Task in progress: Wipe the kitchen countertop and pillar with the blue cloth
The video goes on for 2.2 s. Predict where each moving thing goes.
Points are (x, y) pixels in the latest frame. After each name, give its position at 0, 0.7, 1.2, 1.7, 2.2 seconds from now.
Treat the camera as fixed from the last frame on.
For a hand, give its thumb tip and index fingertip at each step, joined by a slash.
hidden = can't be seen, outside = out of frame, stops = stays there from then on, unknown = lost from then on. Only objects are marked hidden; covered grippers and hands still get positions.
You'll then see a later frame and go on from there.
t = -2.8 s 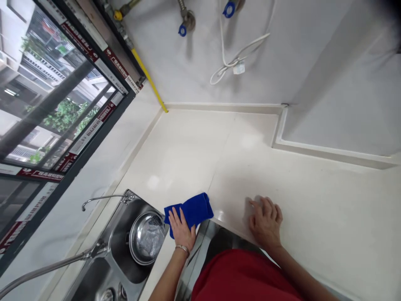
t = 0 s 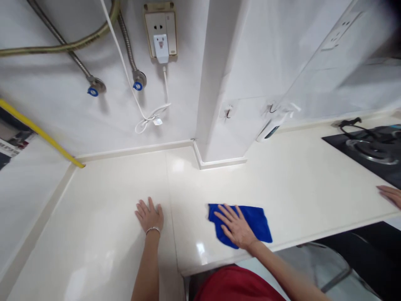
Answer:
blue cloth: (240, 224) (225, 194) (192, 171) (188, 165) (197, 183)
right hand: (223, 226)/(214, 214) (206, 191)/(206, 180) (179, 165)/(181, 157) (181, 152)/(187, 146) (186, 172)/(191, 163)

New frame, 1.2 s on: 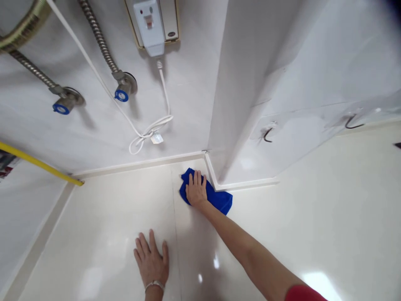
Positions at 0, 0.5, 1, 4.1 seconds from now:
blue cloth: (205, 193) (200, 182) (211, 211) (273, 210)
right hand: (187, 185)/(191, 173) (190, 166)/(198, 157) (196, 195)/(203, 182) (255, 188)/(256, 177)

